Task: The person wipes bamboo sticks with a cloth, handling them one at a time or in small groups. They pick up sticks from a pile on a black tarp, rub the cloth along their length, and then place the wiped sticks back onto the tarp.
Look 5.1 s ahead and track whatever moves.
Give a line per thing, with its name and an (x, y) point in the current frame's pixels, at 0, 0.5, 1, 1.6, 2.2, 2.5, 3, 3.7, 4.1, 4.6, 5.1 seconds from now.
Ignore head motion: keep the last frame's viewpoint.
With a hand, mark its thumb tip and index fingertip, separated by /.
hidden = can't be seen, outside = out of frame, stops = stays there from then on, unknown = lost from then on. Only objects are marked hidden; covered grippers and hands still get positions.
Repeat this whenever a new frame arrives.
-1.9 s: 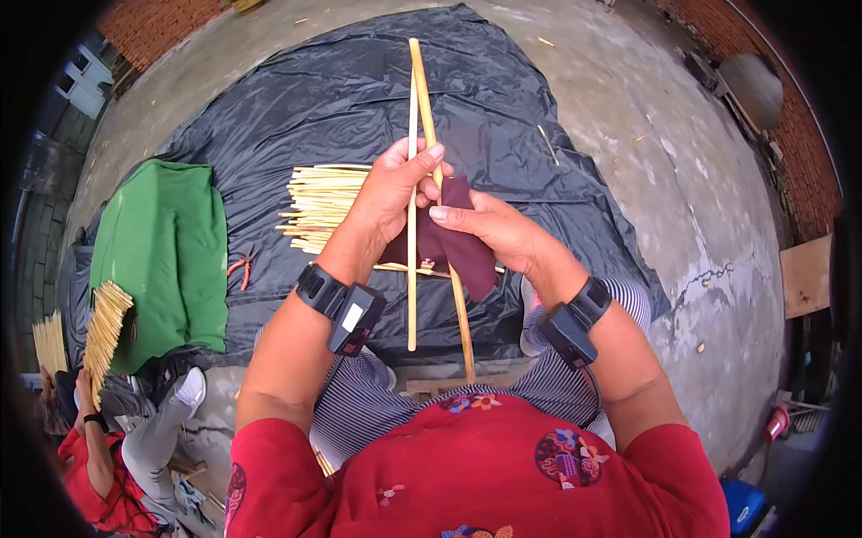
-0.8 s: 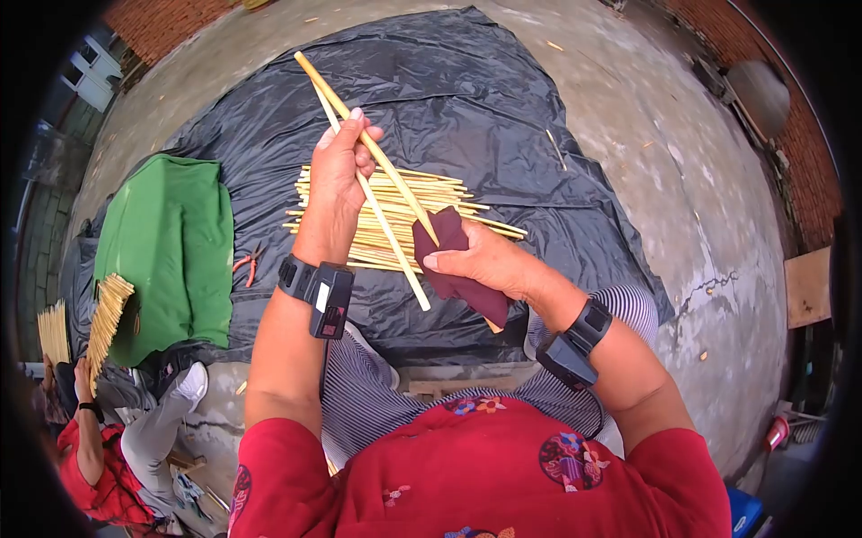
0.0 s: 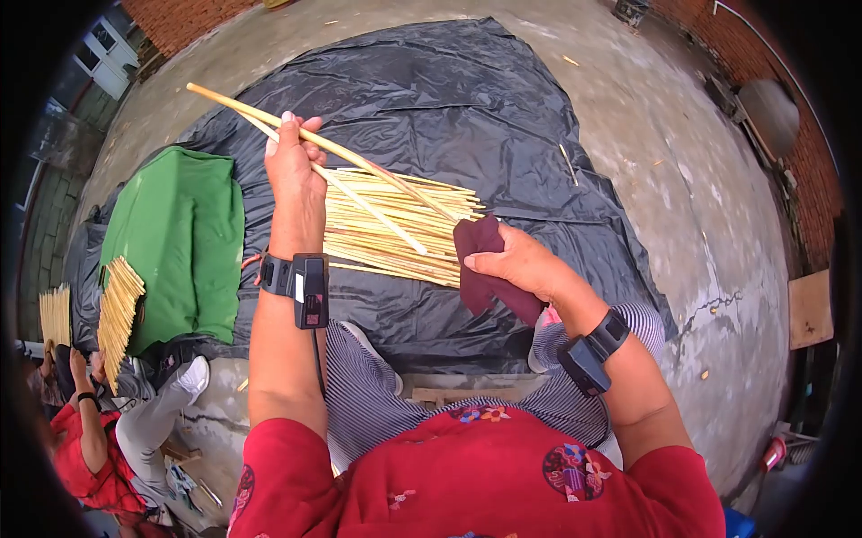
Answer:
maroon cloth: (485, 266) (468, 248) (472, 268) (488, 254) (454, 240) (472, 260) (447, 270) (463, 186) (428, 230) (474, 134) (524, 135)
pair of bamboo sticks: (343, 164) (406, 151) (417, 165) (351, 158) (422, 164) (449, 164) (397, 132) (331, 155) (384, 142) (447, 121) (501, 155)
left hand: (287, 114)/(297, 122) (423, 142)/(426, 149) (419, 120)/(427, 141) (299, 111)/(315, 124) (445, 144)/(445, 159) (457, 150)/(456, 146) (411, 113)/(423, 121) (327, 106)/(339, 118) (394, 112)/(398, 126) (433, 137)/(443, 154) (485, 175)/(480, 166)
right hand: (469, 260)/(466, 240) (454, 219)/(444, 209) (452, 240)/(442, 230) (488, 266)/(500, 244) (444, 238)/(454, 206) (458, 228)/(451, 218) (434, 233)/(423, 227) (448, 164)/(446, 165) (406, 189)/(397, 188) (473, 99)/(467, 105) (542, 99)/(535, 106)

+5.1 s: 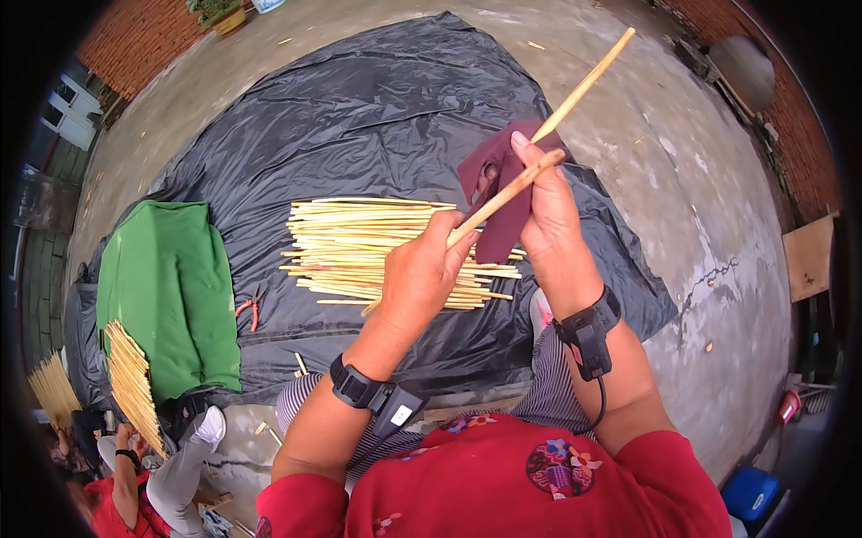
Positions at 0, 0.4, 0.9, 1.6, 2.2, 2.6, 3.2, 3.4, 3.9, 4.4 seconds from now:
maroon cloth: (501, 182) (506, 187) (519, 179) (588, 162) (463, 218) (540, 174) (567, 170) (570, 169) (575, 165) (432, 226)
pair of bamboo sticks: (478, 208) (470, 213) (479, 208) (445, 223) (422, 204) (440, 200) (442, 198) (443, 194) (424, 167) (437, 156)
left hand: (464, 234)/(456, 222) (462, 256)/(465, 275) (452, 268)/(449, 280) (368, 263)/(368, 244) (398, 237)/(388, 235) (412, 251)/(395, 245) (388, 259)/(373, 247) (407, 258)/(394, 254) (386, 234)/(385, 238) (433, 231)/(429, 223)
right hand: (518, 137)/(511, 143) (521, 137)/(510, 147) (538, 130)/(526, 137) (620, 131)/(608, 132) (459, 184)/(454, 175) (542, 134)/(541, 135) (580, 129)/(580, 131) (586, 129)/(588, 130) (597, 127)/(588, 130) (449, 199)/(437, 189)

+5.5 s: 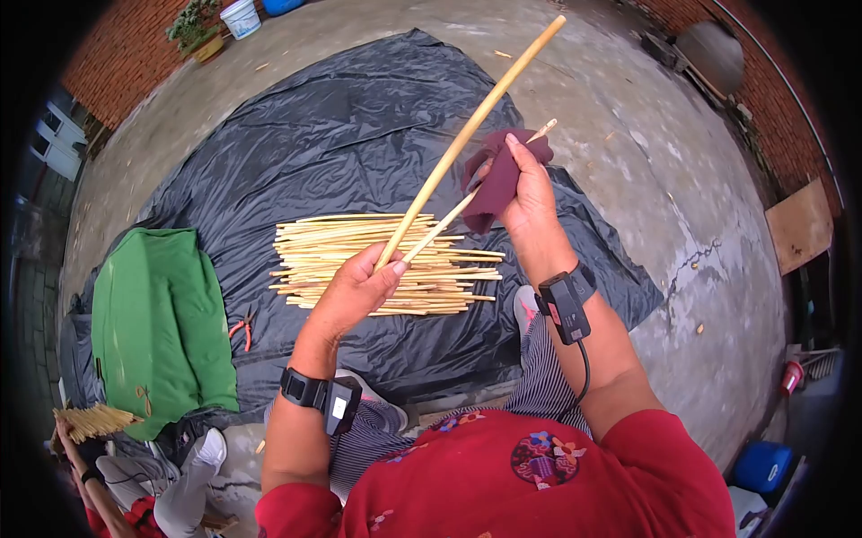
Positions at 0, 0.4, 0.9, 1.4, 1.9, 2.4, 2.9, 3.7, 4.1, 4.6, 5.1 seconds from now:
maroon cloth: (501, 175) (525, 167) (534, 163) (532, 171) (553, 162) (553, 156) (526, 215) (540, 200) (539, 192) (496, 210) (472, 212)
pair of bamboo sticks: (455, 175) (461, 184) (452, 200) (460, 205) (412, 186) (189, 351) (326, 473) (328, 467) (324, 453) hidden hidden
left hand: (405, 265)/(407, 265) (378, 268)/(374, 267) (386, 280)/(386, 284) (399, 282)/(401, 287) (357, 258)/(354, 261) (223, 413)/(225, 402) (349, 509)/(342, 507) (360, 501)/(348, 497) (337, 450)/(332, 444) (328, 347)/(324, 333) (343, 318)/(346, 305)
right hand: (511, 137)/(505, 141) (540, 131)/(534, 135) (551, 127)/(544, 129) (546, 132)/(536, 134) (578, 134)/(566, 130) (565, 133)/(553, 131) (528, 223)/(519, 202) (540, 192)/(535, 175) (552, 159)/(538, 158) (498, 169)/(485, 176) (476, 179)/(466, 183)

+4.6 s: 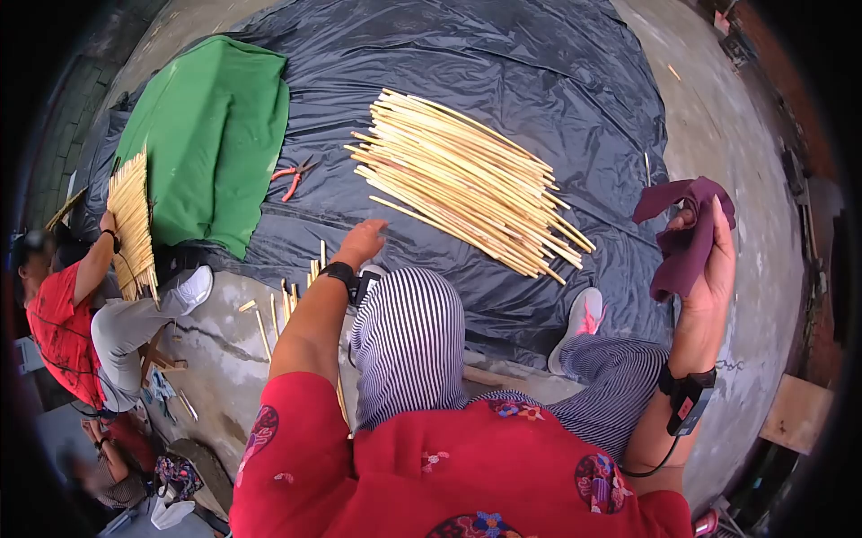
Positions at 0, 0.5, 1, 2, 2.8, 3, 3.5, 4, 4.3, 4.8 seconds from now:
maroon cloth: (687, 231) (659, 213) (650, 211) (660, 215) (684, 206) (716, 212) (748, 230) (682, 234) (695, 231) (674, 230)
bunch of three bamboo sticks: hidden (451, 226) (431, 237) (518, 134) (662, 165) (663, 197) (672, 225) (660, 207) stops
left hand: (381, 240)/(383, 223) (411, 218)/(421, 206) (412, 230)/(416, 227) (463, 228)/(474, 232) (637, 237)/(632, 237) (631, 270)/(622, 268) (612, 295)/(605, 286) (642, 258)/(631, 267) (649, 258)/(637, 278) (644, 260)/(636, 278)
right hand: (714, 200)/(697, 194) (684, 188)/(669, 182) (674, 181)/(659, 178) (704, 196)/(675, 170) (695, 182)/(688, 169) (733, 182)/(724, 179) (775, 214)/(761, 210) (704, 204)/(682, 200) (722, 198)/(701, 193) (682, 205)/(667, 190)

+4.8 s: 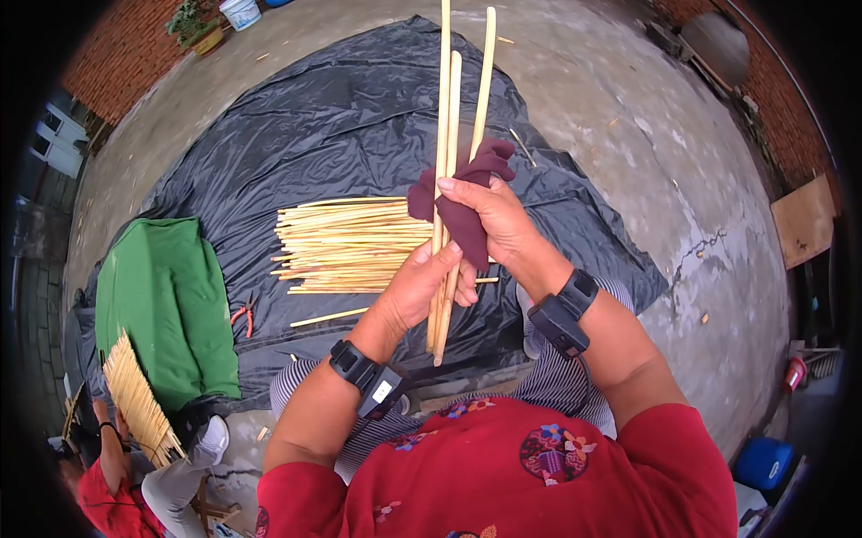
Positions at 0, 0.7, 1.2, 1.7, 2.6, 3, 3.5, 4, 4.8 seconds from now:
maroon cloth: (463, 199) (460, 207) (447, 228) (432, 286) (429, 227) (451, 204) (458, 200) (464, 194) (446, 204)
bunch of three bamboo sticks: (453, 186) (452, 177) (396, 177) (275, 208) (332, 179) (443, 173) (450, 180) (450, 188) (427, 184)
left hand: (457, 238)/(466, 253) (448, 231)/(455, 236) (398, 195)/(402, 200) (276, 176)/(283, 187) (353, 202)/(359, 208) (429, 249)/(416, 221) (425, 231)/(418, 234) (444, 242)/(449, 247) (427, 233)/(437, 234)
right hand: (450, 179)/(442, 175) (462, 169)/(448, 181) (426, 206)/(421, 208) (402, 294)/(404, 285) (415, 217)/(414, 224) (425, 197)/(421, 207) (445, 180)/(440, 183) (454, 170)/(447, 170) (447, 198)/(428, 179)

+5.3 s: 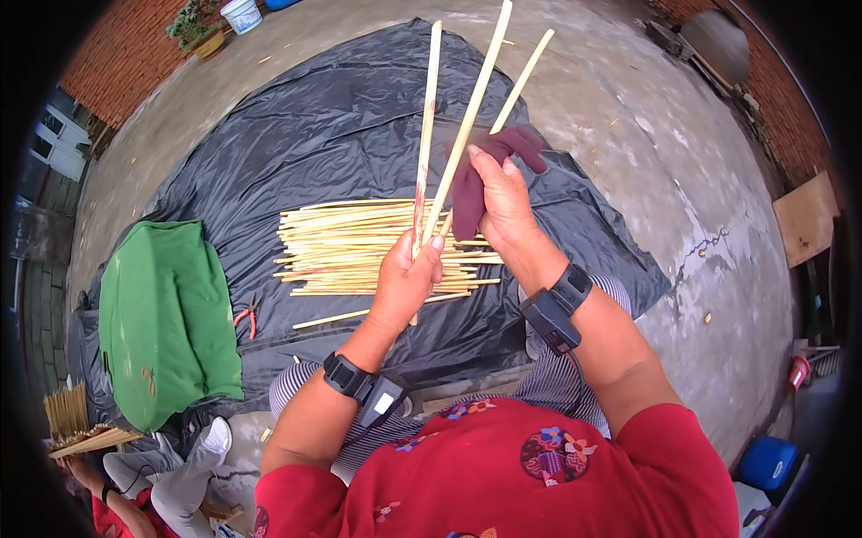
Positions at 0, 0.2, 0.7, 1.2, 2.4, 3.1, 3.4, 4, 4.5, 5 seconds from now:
maroon cloth: (482, 172) (452, 211) (556, 162) (614, 157) (468, 200) (430, 291) (424, 292) (431, 231) (449, 214) (458, 206)
bunch of three bamboo sticks: (447, 178) (436, 173) (469, 198) (453, 206) (414, 175) (319, 209) (295, 210) (318, 199) (427, 189) (434, 189)
left hand: (439, 236)/(441, 242) (430, 234)/(434, 227) (428, 265)/(431, 262) (398, 268)/(400, 266) (411, 221)/(418, 225) (323, 190)/(331, 198) (295, 190)/(300, 200) (335, 200)/(336, 204) (434, 239)/(412, 215) (446, 238)/(446, 231)
right hand: (468, 155)/(460, 151) (444, 176)/(433, 180) (567, 120)/(551, 130) (643, 140)/(630, 138) (453, 165)/(442, 176) (400, 282)/(394, 287) (395, 300)/(395, 297) (420, 227)/(418, 232) (433, 194)/(423, 198) (445, 182)/(437, 181)

